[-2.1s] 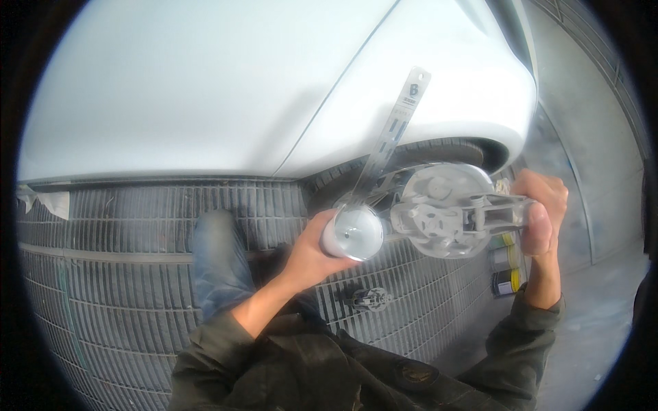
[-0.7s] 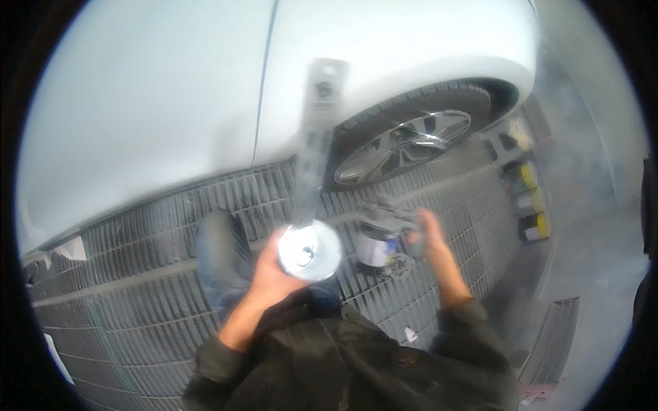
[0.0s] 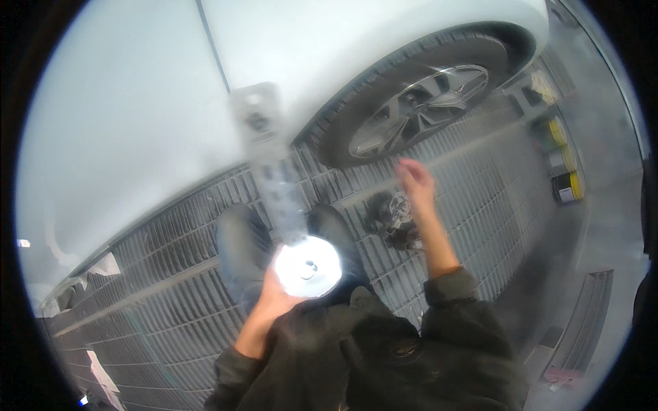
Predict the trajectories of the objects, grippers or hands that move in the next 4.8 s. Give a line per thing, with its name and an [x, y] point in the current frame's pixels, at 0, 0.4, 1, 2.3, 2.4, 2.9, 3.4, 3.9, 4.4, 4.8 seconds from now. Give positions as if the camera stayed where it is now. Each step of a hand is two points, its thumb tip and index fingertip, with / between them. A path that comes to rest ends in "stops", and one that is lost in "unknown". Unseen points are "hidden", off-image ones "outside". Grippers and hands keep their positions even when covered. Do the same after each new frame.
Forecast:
white paint mixing cup: [308, 267] [327, 247] [317, 228] [315, 226] [316, 230] [315, 229] [321, 230] [320, 240] [325, 221] [321, 223]
metal paint stirring ruler: [275, 177] [361, 151] [417, 224] [365, 245] [385, 184] [381, 198] [375, 205] [376, 194] [383, 250] [392, 189]
left hand: [325, 290]/[305, 244] [344, 272]/[323, 224] [334, 250]/[306, 209] [330, 241]/[300, 209] [330, 241]/[299, 210] [331, 240]/[301, 208] [334, 251]/[306, 211] [324, 273]/[318, 216] [336, 239]/[309, 202] [335, 237]/[304, 203]
right hand: [400, 179]/[403, 169] [347, 214]/[351, 193] [343, 253]/[346, 239] [323, 240]/[320, 233] [330, 228]/[326, 220] [328, 233]/[324, 223] [338, 243]/[333, 232] [345, 226]/[336, 217] [338, 239]/[331, 234] [342, 230]/[339, 221]

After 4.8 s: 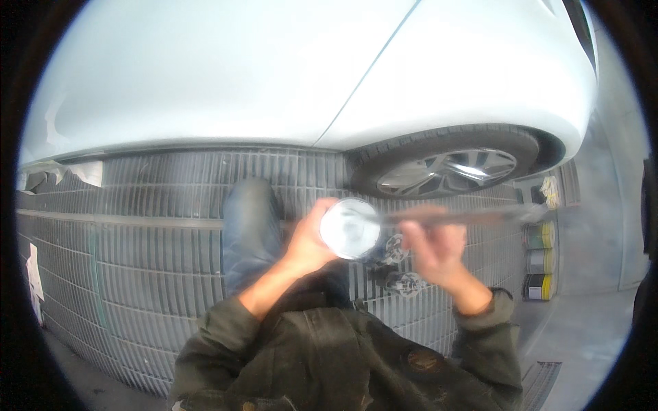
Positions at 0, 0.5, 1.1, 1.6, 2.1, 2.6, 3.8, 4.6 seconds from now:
white paint mixing cup: [351, 229] [357, 205] [388, 86] [404, 57] [393, 51] [399, 52] [400, 56] [410, 55]
metal paint stirring ruler: [447, 218] [458, 164] [522, 16] outside outside outside outside outside
left hand: [358, 246]/[342, 205] [364, 232]/[348, 184] [407, 122]/[378, 83] [421, 92]/[394, 58] [418, 89]/[391, 60] [421, 90]/[399, 60] [429, 101]/[402, 64] [434, 94]/[410, 66]
right hand: [397, 236]/[395, 228] [419, 183]/[421, 182] [514, 17]/[501, 24] [485, 0]/[485, 18] outside/[497, 7] outside/[491, 1] unknown

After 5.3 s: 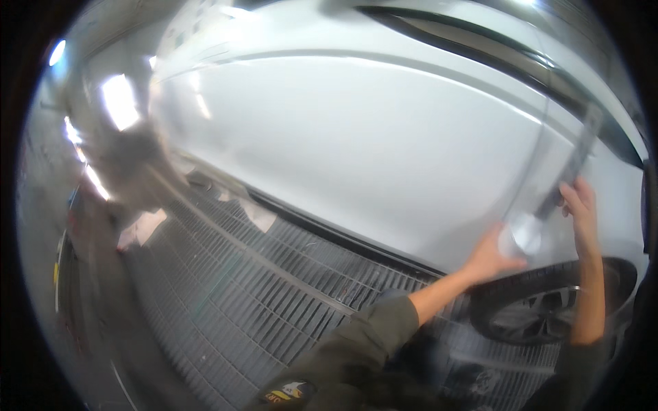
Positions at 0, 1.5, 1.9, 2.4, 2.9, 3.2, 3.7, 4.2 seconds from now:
white paint mixing cup: [521, 236] [451, 334] [458, 328] [460, 304] [470, 318] [457, 315] stops
metal paint stirring ruler: [571, 173] [542, 231] [555, 251] [538, 256] [538, 262] [519, 278] [511, 292] [512, 294]
left hand: [522, 263]/[508, 226] [423, 354]/[473, 331] [433, 353]/[477, 320] [462, 328]/[468, 285] [471, 344]/[480, 300] [455, 346]/[472, 303] [461, 339]/[464, 298] [460, 337]/[461, 296]
right hand: [564, 187]/[560, 188] [572, 201]/[533, 273] [586, 214]/[544, 280] [574, 236]/[527, 274] [563, 252]/[511, 291] [556, 260]/[503, 306] [552, 284]/[499, 303] [546, 283]/[499, 305]

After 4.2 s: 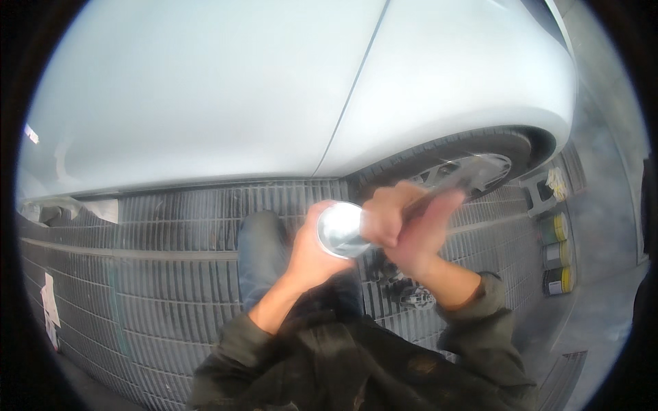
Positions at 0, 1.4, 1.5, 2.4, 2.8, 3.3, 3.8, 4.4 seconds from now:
white paint mixing cup: [343, 230] [334, 226] [334, 227] [334, 232] [346, 241] [336, 252] [315, 224] [288, 239]
metal paint stirring ruler: [416, 206] [420, 163] [440, 174] [406, 216] [435, 214] [419, 184] [398, 198] [309, 192]
left hand: [359, 254]/[336, 204] [351, 249]/[339, 209] [350, 252]/[337, 209] [354, 254]/[332, 207] [359, 272]/[351, 215] [332, 291]/[353, 224] [327, 251]/[304, 201] [297, 252]/[277, 225]
right hand: [474, 183]/[399, 223] [441, 148]/[374, 209] [478, 146]/[401, 208] [465, 191]/[387, 228] [485, 195]/[405, 235] [469, 145]/[398, 222] [381, 189]/[347, 210] [294, 229]/[297, 224]

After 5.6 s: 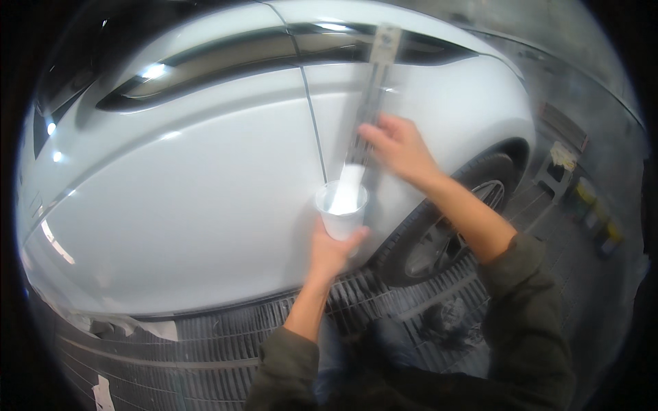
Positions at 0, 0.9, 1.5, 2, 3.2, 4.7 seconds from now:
metal paint stirring ruler: [368, 118] [355, 120] [347, 135] [356, 91] [342, 141] [367, 92]
left hand: [366, 228]/[341, 211] [366, 227]/[349, 211] [364, 227]/[344, 210] [364, 225]/[346, 209] [370, 230]/[351, 213] [371, 232]/[354, 211]
right hand: [359, 136]/[362, 144] [351, 142]/[361, 151] [350, 152]/[358, 161] [356, 83]/[355, 96] [355, 62]/[359, 82] [355, 124]/[355, 130]

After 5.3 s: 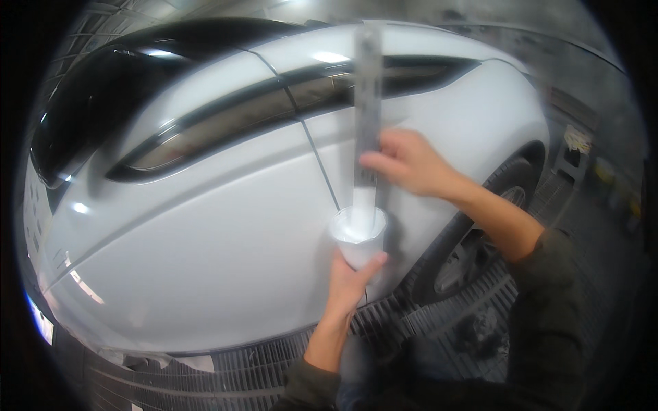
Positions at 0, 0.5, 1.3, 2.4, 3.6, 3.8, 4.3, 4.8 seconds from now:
white paint mixing cup: [359, 236] [363, 236] [362, 237] [348, 228] stops
metal paint stirring ruler: [366, 134] [365, 144] [370, 123] [346, 116] [344, 122] [342, 156] [348, 158] [350, 124]
left hand: [384, 256]/[368, 236] [389, 253]/[367, 235] [387, 254]/[364, 235] [377, 245]/[360, 231] stops
right hand: [366, 167]/[368, 167] [364, 164]/[367, 169] [367, 112]/[372, 128] [343, 99]/[352, 113] [343, 123]/[350, 133] [344, 176]/[356, 179] [352, 173]/[358, 171] [347, 120]/[353, 133]

